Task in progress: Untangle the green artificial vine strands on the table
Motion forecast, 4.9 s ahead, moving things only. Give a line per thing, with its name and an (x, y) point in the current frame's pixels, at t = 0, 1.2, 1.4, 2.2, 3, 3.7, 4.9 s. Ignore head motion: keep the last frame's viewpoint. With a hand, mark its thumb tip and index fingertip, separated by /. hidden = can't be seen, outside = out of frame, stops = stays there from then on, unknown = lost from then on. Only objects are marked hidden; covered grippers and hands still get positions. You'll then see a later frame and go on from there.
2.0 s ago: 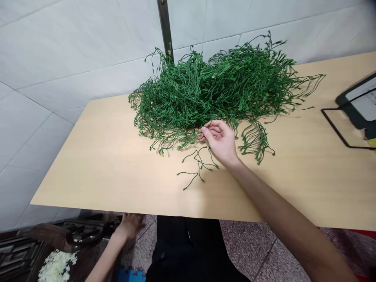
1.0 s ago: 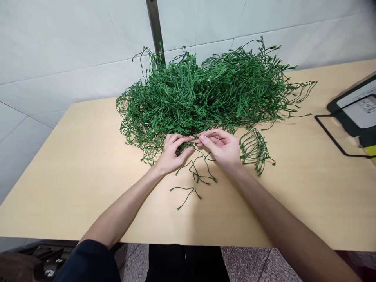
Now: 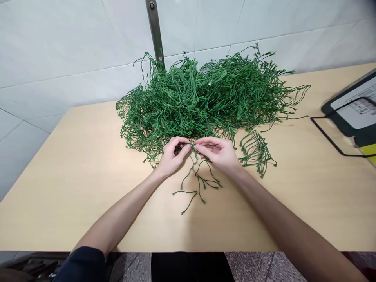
small green artificial vine sprig: (193, 150) (197, 160) (198, 161) (197, 161) (189, 155) (191, 155) (192, 156)
left hand: (190, 146)/(190, 145) (197, 156)/(196, 159) (199, 158)/(196, 160) (198, 156)/(195, 158) (193, 147)/(189, 146) (191, 153)/(187, 149) (196, 151)/(190, 153)
right hand: (194, 147)/(195, 144) (201, 158)/(200, 161) (200, 159)/(200, 163) (198, 157)/(198, 160) (190, 156)/(193, 152) (197, 147)/(201, 151) (190, 156)/(193, 152)

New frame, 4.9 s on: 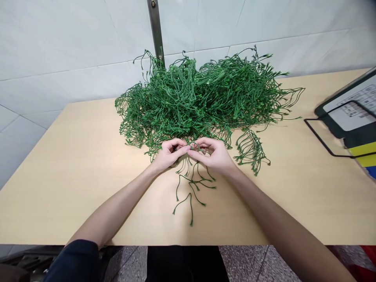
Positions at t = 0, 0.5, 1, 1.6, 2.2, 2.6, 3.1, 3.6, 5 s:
left hand: (193, 148)/(187, 151) (193, 149)/(187, 153) (191, 148)/(187, 153) (192, 153)/(191, 153) (194, 153)/(191, 155) (194, 153)/(191, 155) (194, 152)/(191, 155) (195, 153)/(190, 156) (189, 149)/(183, 144)
right hand: (187, 153)/(190, 150) (192, 150)/(193, 152) (193, 151)/(189, 152) (193, 152)/(195, 155) (194, 153)/(196, 157) (194, 153)/(195, 156) (194, 153)/(194, 156) (194, 153)/(194, 156) (190, 145)/(188, 145)

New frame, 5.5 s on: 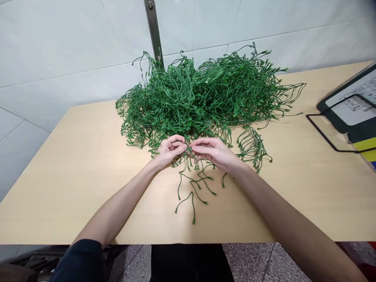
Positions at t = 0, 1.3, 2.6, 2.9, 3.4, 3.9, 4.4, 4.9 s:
left hand: (189, 148)/(184, 144) (196, 153)/(191, 153) (191, 145)/(187, 143) (192, 149)/(186, 145) (193, 151)/(185, 148) (194, 153)/(186, 149) (195, 152)/(189, 150) (197, 155)/(191, 152)
right hand: (192, 149)/(190, 147) (193, 154)/(195, 159) (190, 142)/(191, 149) (190, 143)/(191, 149) (192, 150)/(190, 145) (194, 150)/(191, 151) (194, 152)/(191, 157) (194, 154)/(197, 160)

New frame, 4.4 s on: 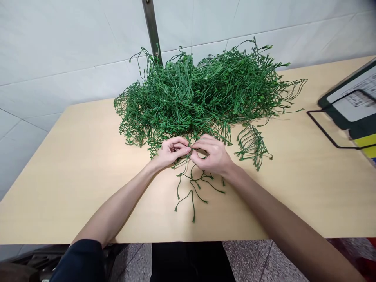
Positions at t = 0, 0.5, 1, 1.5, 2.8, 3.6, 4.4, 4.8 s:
left hand: (194, 150)/(188, 148) (196, 153)/(191, 150) (194, 150)/(189, 148) (194, 151)/(188, 151) (192, 147)/(187, 142) (194, 148)/(187, 148) (189, 141)/(181, 139) (190, 143)/(183, 136)
right hand: (193, 150)/(191, 155) (194, 152)/(196, 158) (195, 152)/(190, 158) (194, 151)/(190, 158) (191, 148)/(190, 152) (194, 150)/(193, 155) (195, 143)/(193, 146) (187, 150)/(192, 151)

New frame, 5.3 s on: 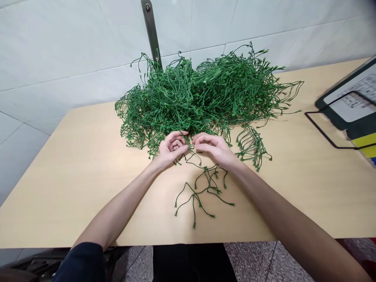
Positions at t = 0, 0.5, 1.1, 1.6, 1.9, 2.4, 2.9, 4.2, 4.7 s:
left hand: (191, 147)/(187, 135) (191, 146)/(186, 146) (195, 149)/(186, 146) (195, 149)/(187, 147) (196, 150)/(187, 148) (191, 144)/(185, 147) (196, 151)/(191, 158) (195, 146)/(187, 153) (197, 150)/(190, 157)
right hand: (194, 146)/(197, 149) (194, 142)/(195, 151) (191, 152)/(193, 154) (195, 155)/(193, 159) (197, 152)/(197, 157) (194, 151)/(193, 156) (194, 154)/(195, 159) (190, 150)/(190, 151) (194, 154)/(192, 158)

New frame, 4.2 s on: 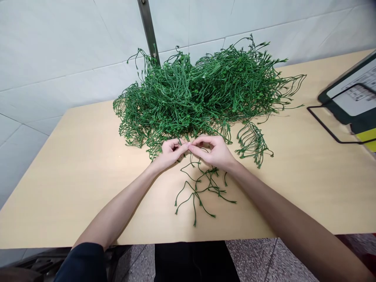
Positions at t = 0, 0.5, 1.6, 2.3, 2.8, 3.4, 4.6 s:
small green artificial vine sprig: (189, 150) (190, 150) (182, 153) (180, 156) (182, 146) (185, 148) (181, 152)
left hand: (194, 143)/(186, 151) (196, 148)/(189, 155) (180, 135)/(181, 133) (177, 146)/(179, 131) (175, 145)/(179, 132) (178, 136)/(181, 133) (178, 144)/(183, 135)
right hand: (189, 148)/(189, 149) (194, 152)/(192, 156) (190, 144)/(188, 144) (185, 160)/(178, 155) (198, 132)/(200, 134) (194, 136)/(193, 145) (191, 147)/(188, 148)

